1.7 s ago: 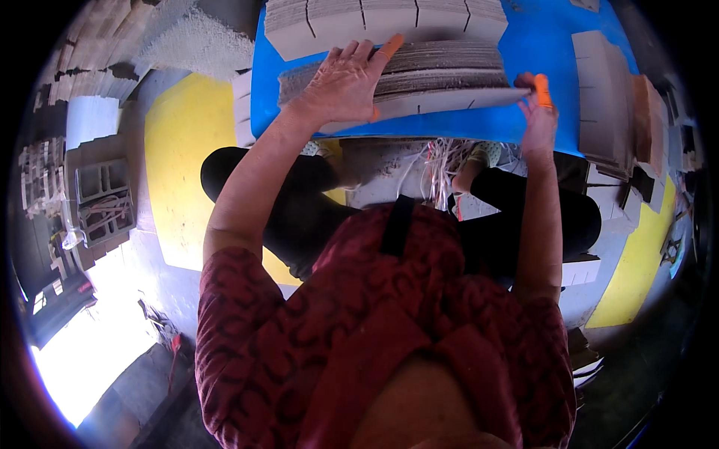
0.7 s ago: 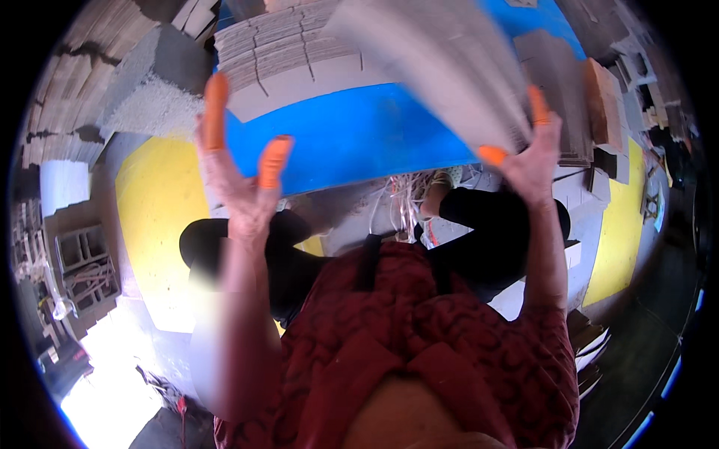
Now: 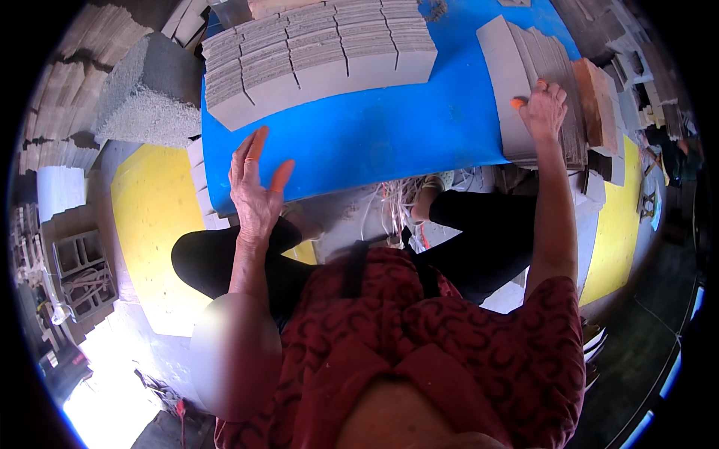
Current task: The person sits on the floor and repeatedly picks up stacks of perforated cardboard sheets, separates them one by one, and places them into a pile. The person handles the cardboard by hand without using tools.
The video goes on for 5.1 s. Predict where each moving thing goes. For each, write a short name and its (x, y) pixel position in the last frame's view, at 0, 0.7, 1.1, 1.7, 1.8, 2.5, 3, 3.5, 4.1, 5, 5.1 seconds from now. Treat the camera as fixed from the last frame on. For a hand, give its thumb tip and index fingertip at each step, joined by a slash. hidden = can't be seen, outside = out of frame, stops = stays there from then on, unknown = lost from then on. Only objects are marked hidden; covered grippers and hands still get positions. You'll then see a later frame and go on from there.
stack of slotted cardboard strips: (534, 95) (506, 101) stops
slotted cardboard strip: hidden (505, 45) (328, 102) (304, 113) (320, 110) (306, 128) (317, 119) (313, 125) (301, 145) (239, 176) (241, 175)
slotted cardboard strip: hidden (311, 87) (308, 111) (334, 149) (325, 145) (325, 162) (337, 168) (345, 169) (394, 135) (352, 153) (351, 154)
slotted cardboard strip: hidden hidden hidden hidden hidden (349, 95) (343, 107) (350, 112) (365, 122) (323, 127) (325, 127)
slotted cardboard strip: hidden hidden hidden hidden hidden hidden (314, 91) (333, 75) (317, 106) (280, 113) (280, 112)
slotted cardboard strip: hidden hidden hidden hidden hidden hidden hidden hidden hidden (489, 104) (471, 109)
left hand: (292, 160)/(269, 131) (239, 103)/(236, 84) (272, 124)/(269, 122) (305, 150)/(304, 138) (251, 107)/(248, 100) (267, 130)/(261, 124) (243, 104)/(235, 97) (242, 113)/(237, 105) (246, 143)/(244, 136) (337, 159)/(339, 148) (337, 160)/(338, 148)
right hand: (520, 104)/(542, 88) (533, 66)/(534, 51) (354, 99)/(341, 63) (334, 124)/(312, 89) (349, 114)/(325, 74) (338, 131)/(309, 102) (352, 133)/(329, 97) (355, 141)/(329, 108) (356, 156)/(329, 125) (529, 97)/(524, 68) (519, 99)/(513, 68)

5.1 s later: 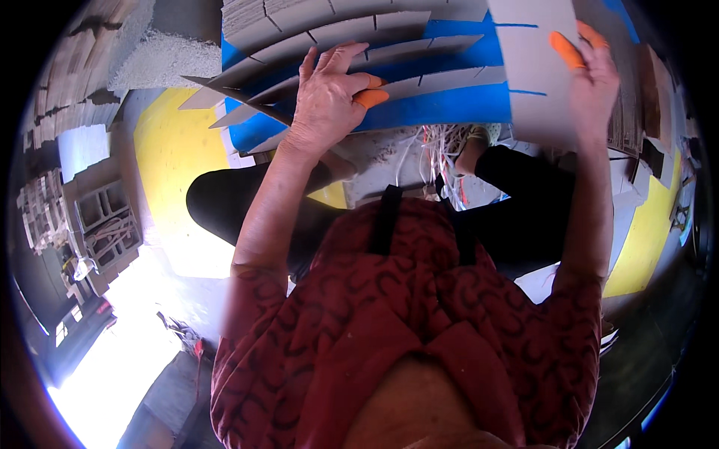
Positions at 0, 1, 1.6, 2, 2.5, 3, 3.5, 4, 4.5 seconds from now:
slotted cardboard strip: (264, 109) (261, 109) (256, 106) (245, 106) (269, 110) (271, 109) (272, 107) (259, 103) (282, 103)
slotted cardboard strip: (395, 89) (376, 100) (366, 109) (366, 109) (377, 108) (372, 110) (375, 109) (373, 113) (384, 109)
slotted cardboard strip: (365, 57) (342, 66) (350, 70) (356, 75) (349, 75) (341, 77) (341, 74) (340, 76) (350, 75)
slotted cardboard strip: (312, 39) (302, 46) (308, 45) (305, 55) (308, 53) (302, 55) (302, 54) (299, 51) (310, 54)
slotted cardboard strip: (539, 58) (451, 36) (423, 34) (433, 59) (427, 52) (424, 48) stops
slotted cardboard strip: hidden hidden hidden hidden (558, 46) (440, 44) (375, 52) (379, 64) (378, 60)
slotted cardboard strip: hidden hidden hidden hidden hidden hidden hidden (583, 57) (409, 56)
left hand: (378, 94)/(380, 82) (391, 92)/(379, 62) (335, 54)/(337, 39) (335, 77)/(334, 53) (346, 117)/(347, 108) (350, 117)/(347, 108) (352, 118)/(348, 108) (334, 122)/(332, 110) (356, 115)/(358, 107)
right hand: (587, 62)/(583, 28) (500, 50)/(474, 8) (482, 61)/(461, 31) (529, 48)/(521, 18) (598, 70)/(597, 42) (489, 62)/(469, 21) (433, 78)/(394, 44) (615, 61)/(618, 48) (463, 83)/(455, 39)

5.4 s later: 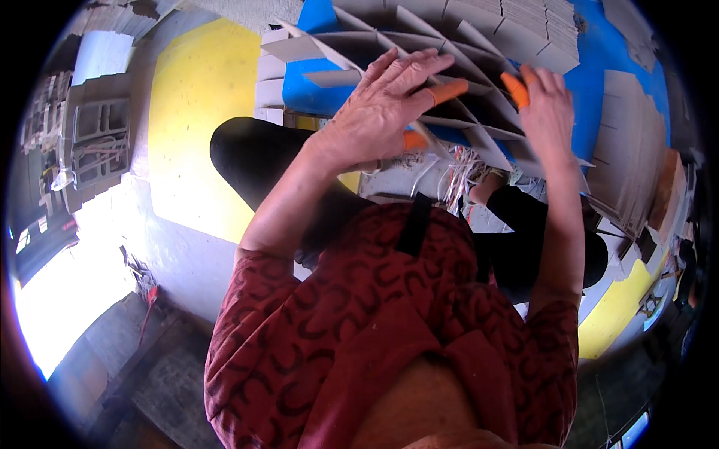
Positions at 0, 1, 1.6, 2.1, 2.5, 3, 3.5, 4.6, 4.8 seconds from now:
slotted cardboard strip: hidden (631, 121) (502, 43) (495, 50) (452, 47) (464, 52) (448, 59) (440, 65) (426, 75)
slotted cardboard strip: hidden hidden (437, 16) (472, 64) (504, 104) (507, 102) (506, 111) (514, 128) (527, 123)
slotted cardboard strip: hidden hidden hidden hidden hidden (495, 31) (501, 58) (505, 83) (503, 84)
left hand: (422, 130)/(456, 88) (226, 138)/(226, 131) outside (423, 58)/(421, 51) (439, 92)/(441, 79) (368, 12)/outside (386, 48)/(379, 41) (374, 32)/(362, 23) (375, 44)/(363, 36)
right hand: (521, 94)/(520, 68) (643, 148)/(649, 137) (534, 65)/(535, 23) (512, 40)/(536, 5) (483, 76)/(481, 19) (487, 74)/(489, 25) (475, 82)/(468, 31) (485, 111)/(466, 57) (467, 100)/(448, 57)

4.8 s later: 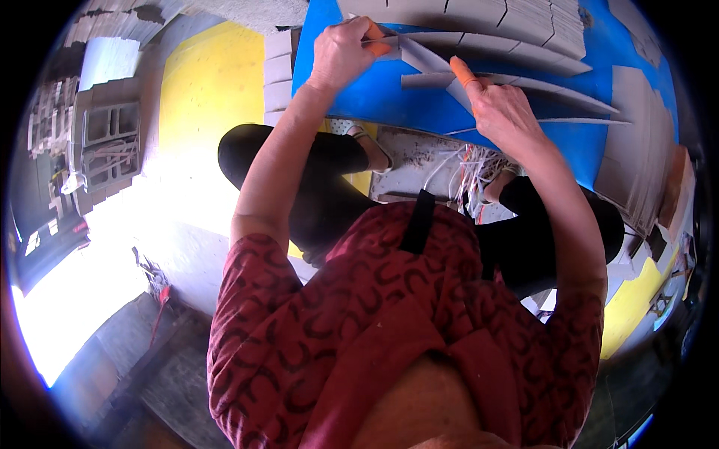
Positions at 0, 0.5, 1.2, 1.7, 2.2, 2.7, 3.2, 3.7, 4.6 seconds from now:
slotted cardboard strip: (438, 73) (368, 78) (374, 83) (382, 82) (388, 87) (392, 87) (367, 75) (367, 71) (379, 76)
slotted cardboard strip: (539, 121) (468, 108) (500, 119) (497, 120) (496, 123) (495, 121) (473, 120) stops
slotted cardboard strip: (515, 82) (443, 67) (468, 77) (479, 77) (483, 83) (475, 77) (463, 76) (465, 77) (458, 78)
slotted cardboard strip: (477, 44) (414, 37) (430, 41) (438, 40) (440, 41) (440, 42) (420, 37) (415, 38) (423, 37)
slotted cardboard strip: hidden hidden (639, 152) (631, 164) (591, 137) (575, 111) (543, 76) (533, 76) (527, 60)
left hand: (386, 43)/(375, 35) (293, 46)/(289, 31) (481, 109)/(486, 107) (483, 114)/(484, 108) (487, 118)/(486, 107) (500, 115)/(506, 91) (456, 54)/(464, 45) (451, 53)/(469, 46) (443, 119)/(443, 111)
right hand: (479, 98)/(459, 55) (577, 107)/(577, 87) (661, 159)/(669, 147) (664, 166)/(673, 153) (612, 128)/(622, 122) (591, 116)/(601, 103) (572, 115)/(577, 93) (572, 125)/(564, 96) (611, 156)/(617, 127)

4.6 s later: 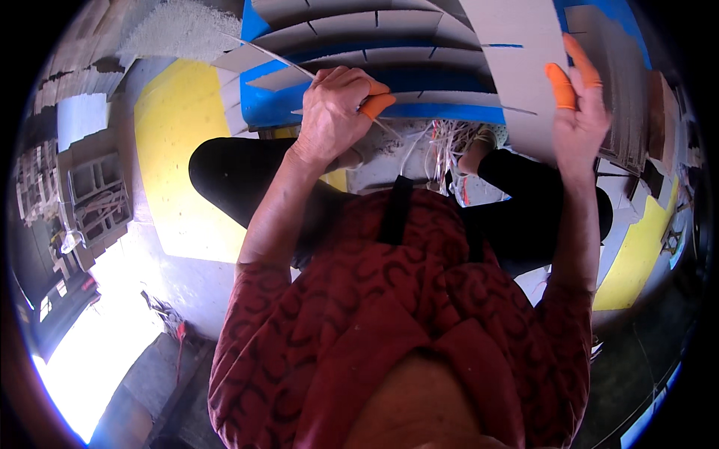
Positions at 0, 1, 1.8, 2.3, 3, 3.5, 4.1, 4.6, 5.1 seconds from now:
slotted cardboard strip: (309, 75) (296, 66) (313, 71) (311, 68) (322, 71) (176, 130) hidden hidden hidden
slotted cardboard strip: (418, 97) (412, 100) (414, 102) (422, 102) (443, 90) hidden hidden hidden hidden
slotted cardboard strip: (388, 55) (380, 57) (377, 59) (380, 59) (398, 74) hidden hidden hidden hidden
slotted cardboard strip: (343, 26) (341, 27) (335, 34) (329, 35) (310, 65) hidden hidden hidden hidden
slotted cardboard strip: (455, 17) (474, 43) (493, 52) (478, 46) hidden hidden hidden hidden hidden
slotted cardboard strip: (522, 62) (432, 52) (444, 56) (451, 59) hidden hidden hidden hidden hidden
slotted cardboard strip: hidden (597, 77) (409, 46) (384, 37) (386, 76) hidden hidden hidden hidden
slotted cardboard strip: hidden hidden hidden hidden hidden (599, 79) (569, 7) (420, 0) (392, 9)
slotted cardboard strip: hidden hidden hidden hidden hidden hidden hidden outside (432, 40)
left hand: (383, 100)/(381, 92) (377, 106)/(376, 91) (388, 105)/(387, 98) (391, 106)/(388, 99) (372, 72)/(378, 47) (168, 149)/(155, 142) (209, 99)/(213, 96) outside (366, 48)/(365, 42)
right hand: (576, 92)/(572, 59) (605, 73)/(613, 55) (467, 84)/(448, 39) (449, 88)/(425, 42) (480, 70)/(475, 39) (613, 87)/(620, 82) (608, 61)/(600, 32) (463, 13)/outside outside

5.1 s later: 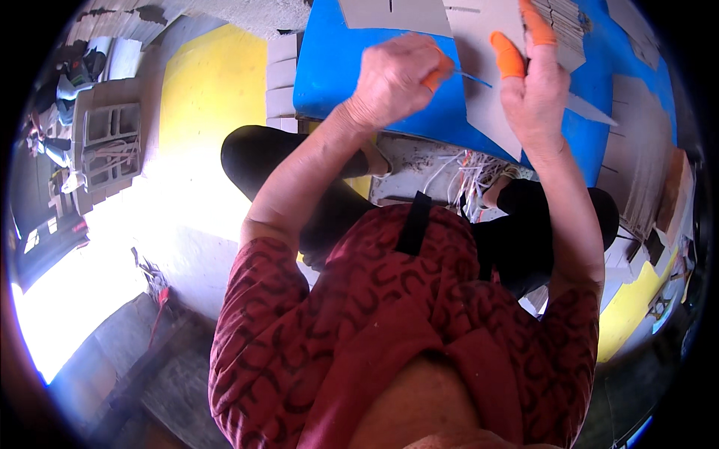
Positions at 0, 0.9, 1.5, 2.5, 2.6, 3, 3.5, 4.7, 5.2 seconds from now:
slotted cardboard strip: (489, 51) (476, 56) (479, 58) (431, 82) (408, 85) (371, 73) (383, 88) (390, 94) (395, 94)
slotted cardboard strip: (506, 85) (515, 110) (526, 128) (542, 126) (497, 133) (499, 128) (508, 134) (505, 135) (495, 137)
slotted cardboard strip: hidden (515, 52) (525, 80) (506, 89) (480, 83) (472, 75) (481, 87) stops
slotted cardboard strip: hidden hidden (468, 26) (469, 56) (445, 52) (429, 50) (439, 50) (445, 54) (447, 53)
slotted cardboard strip: hidden hidden hidden hidden hidden (625, 143) (630, 163) (617, 164) (576, 122)
left hand: (443, 73)/(446, 68) (409, 35)/(406, 25) outside (367, 54)/(365, 45) (330, 49)/(331, 37) (457, 119)/(469, 88) (489, 124)/(496, 121) (503, 125)/(515, 104) (505, 132)/(515, 106)
right hand: (503, 45)/(511, 3) (493, 72)/(496, 25) (515, 107)/(510, 56) (492, 128)/(485, 90) (515, 134)/(508, 103) (638, 146)/(651, 133) (653, 162)/(659, 146) (636, 139)/(648, 124) (586, 138)/(602, 111)

